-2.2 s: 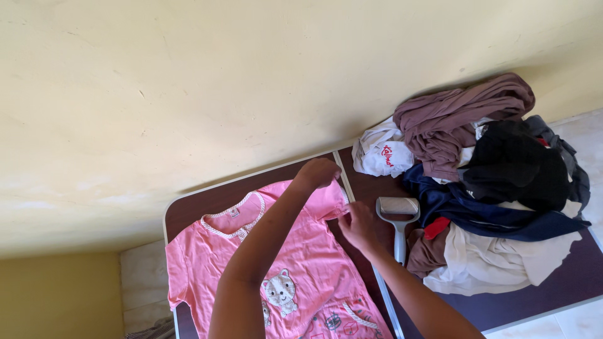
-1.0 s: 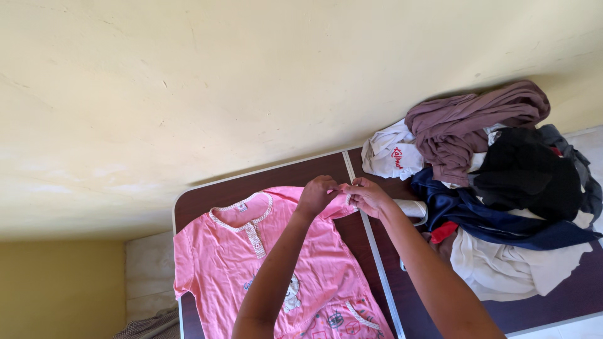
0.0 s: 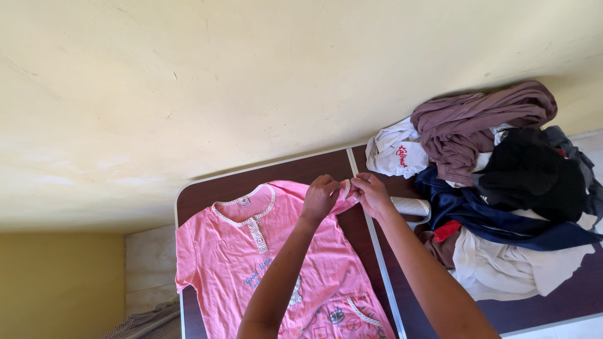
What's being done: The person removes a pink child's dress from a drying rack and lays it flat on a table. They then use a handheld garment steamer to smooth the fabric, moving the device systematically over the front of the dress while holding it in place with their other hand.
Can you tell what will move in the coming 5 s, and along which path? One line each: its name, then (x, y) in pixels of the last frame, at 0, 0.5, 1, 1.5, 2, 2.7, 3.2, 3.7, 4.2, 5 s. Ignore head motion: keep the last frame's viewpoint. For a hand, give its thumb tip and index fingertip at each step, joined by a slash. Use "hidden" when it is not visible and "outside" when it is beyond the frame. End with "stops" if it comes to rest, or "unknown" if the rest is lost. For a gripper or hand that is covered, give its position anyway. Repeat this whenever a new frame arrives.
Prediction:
gray-handled lint roller: (413, 217) (413, 217) (413, 217) (406, 227) (331, 280) (309, 229) (327, 270) (291, 197) (320, 247) (287, 192)
left hand: (340, 187)/(341, 187) (342, 177)/(341, 173) (334, 196)/(334, 175) (325, 276)/(297, 245) (325, 300)/(293, 263) (305, 305)/(269, 267) (305, 304)/(269, 266) (305, 304)/(267, 268) (303, 291)/(269, 265) (282, 243)/(263, 226)
right hand: (353, 180)/(355, 175) (356, 166)/(359, 160) (345, 227)/(350, 207) (392, 237)/(413, 221) (340, 290)/(342, 266) (315, 234)/(313, 220) (335, 278)/(335, 261) (297, 204)/(296, 189) (330, 254)/(327, 236) (297, 203)/(294, 187)

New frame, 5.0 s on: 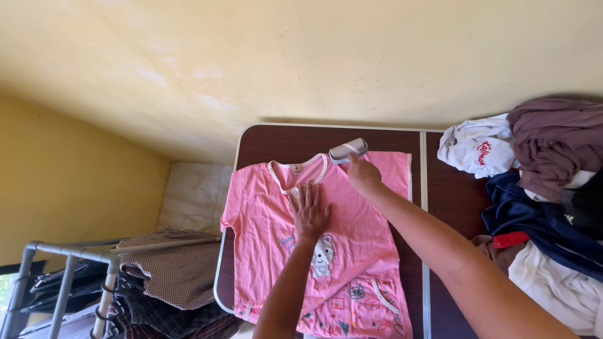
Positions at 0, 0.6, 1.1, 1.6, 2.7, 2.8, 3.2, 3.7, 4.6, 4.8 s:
gray-handled lint roller: (351, 154) (371, 193) (356, 172) (380, 233) (380, 195) (379, 184) (381, 161) (392, 199) (410, 204) (403, 208)
left hand: (331, 202)/(316, 182) (333, 205)/(315, 183) (342, 219)/(316, 183) (342, 232)/(314, 183) stops
right hand: (354, 170)/(354, 154) (376, 202)/(373, 190) (362, 181)/(361, 169) (379, 248)/(385, 234) (378, 210)/(387, 194) (380, 198)/(385, 183) (382, 173)/(384, 161) (390, 208)/(397, 197) (409, 219)/(413, 203) (402, 223)/(405, 206)

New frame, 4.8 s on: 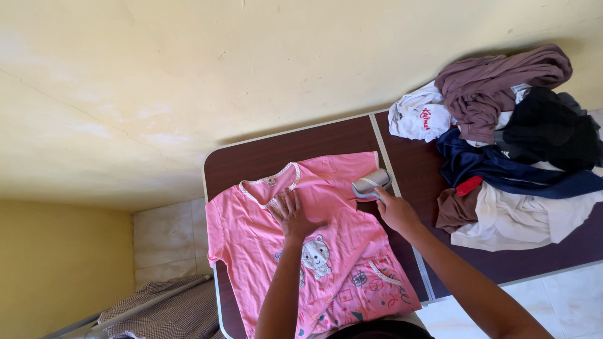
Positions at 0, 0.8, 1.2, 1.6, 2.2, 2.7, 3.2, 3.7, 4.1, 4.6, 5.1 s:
gray-handled lint roller: (375, 188) (379, 177) (379, 180) (363, 172) (380, 217) (340, 209) (327, 185) (362, 226) (316, 175) (331, 194) (352, 214)
left hand: (331, 224)/(291, 189) (343, 188)/(332, 153) (344, 197)/(332, 151) (342, 198)/(331, 151) (316, 208)/(295, 182) (292, 260)/(261, 240) (296, 263)/(261, 239) stops
right hand: (378, 202)/(376, 186) (389, 190)/(379, 176) (393, 188)/(382, 180) (374, 180)/(364, 172) (390, 231)/(382, 213) (346, 220)/(342, 208) (332, 194)/(327, 182) (369, 238)/(361, 223) (321, 182)/(316, 170) (340, 207)/(332, 191) (364, 228)/(356, 210)

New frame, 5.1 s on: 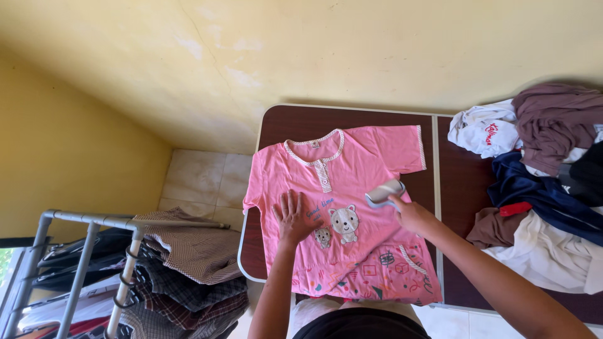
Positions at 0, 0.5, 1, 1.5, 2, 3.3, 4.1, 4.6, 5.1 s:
gray-handled lint roller: (388, 198) (388, 185) (368, 221) (332, 195) (402, 228) (387, 210) (365, 188) (353, 137) (368, 173)
left hand: (323, 224)/(298, 192) (323, 223)/(298, 193) (322, 225)/(299, 193) (321, 230)/(296, 198) (321, 236)/(296, 198) (321, 235)/(296, 197) (316, 228)/(293, 188) stops
right hand: (396, 214)/(392, 196) (392, 201)/(390, 184) (379, 236)/(371, 220) (344, 204)/(334, 194) (414, 238)/(402, 226) (393, 222)/(389, 208) (365, 200)/(370, 188) (351, 143)/(355, 134) (367, 176)/(369, 165)

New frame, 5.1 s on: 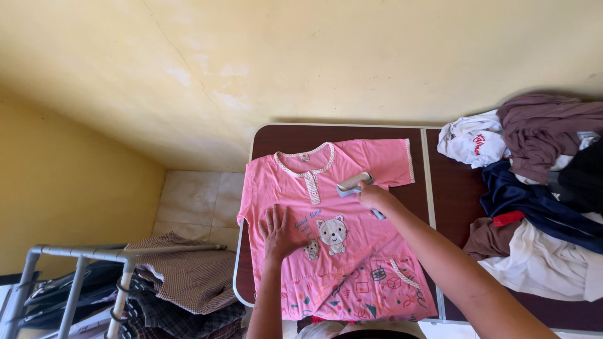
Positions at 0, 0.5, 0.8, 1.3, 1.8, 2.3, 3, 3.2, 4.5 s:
gray-handled lint roller: (359, 189) (346, 164) (361, 194) (415, 249) (449, 205) stops
left hand: (310, 244)/(285, 206) (312, 243)/(285, 205) (312, 245)/(285, 205) (313, 244)/(286, 204) (336, 276)/(314, 251) (336, 272)/(312, 253) (271, 303)/(257, 301) (268, 302)/(261, 303) (345, 239)/(328, 222)
right hand: (359, 193)/(360, 181) (347, 172)/(349, 161) (364, 205)/(365, 193) (419, 262)/(422, 245) (444, 214)/(460, 197) (407, 268)/(415, 263) (420, 276)/(427, 273) (419, 273)/(425, 272) (375, 239)/(376, 220)

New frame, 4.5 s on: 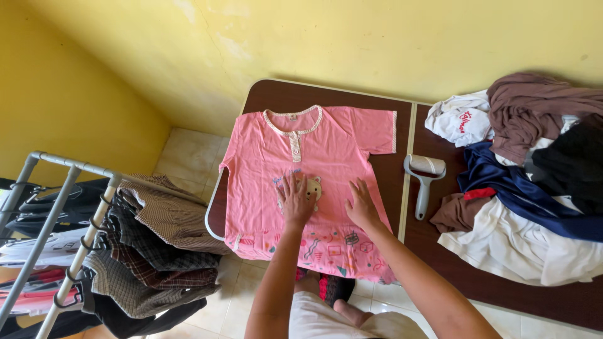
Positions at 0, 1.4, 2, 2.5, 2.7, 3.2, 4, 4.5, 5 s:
pink child's dress: (303, 186) (304, 168) stops
gray-handled lint roller: (424, 177) (421, 184) (356, 182) (342, 128) (347, 150) (363, 192) (350, 170) (344, 163) (331, 144)
left hand: (317, 193)/(303, 175) (312, 175)/(295, 146) (309, 203)/(289, 174) stops
right hand: (346, 201)/(351, 182) (404, 197)/(425, 191) (358, 193)/(360, 183) (341, 135)/(343, 125) (347, 159)/(348, 146) (367, 206)/(368, 192) (354, 186)/(354, 169) (350, 177)/(348, 162) (334, 157)/(334, 143)

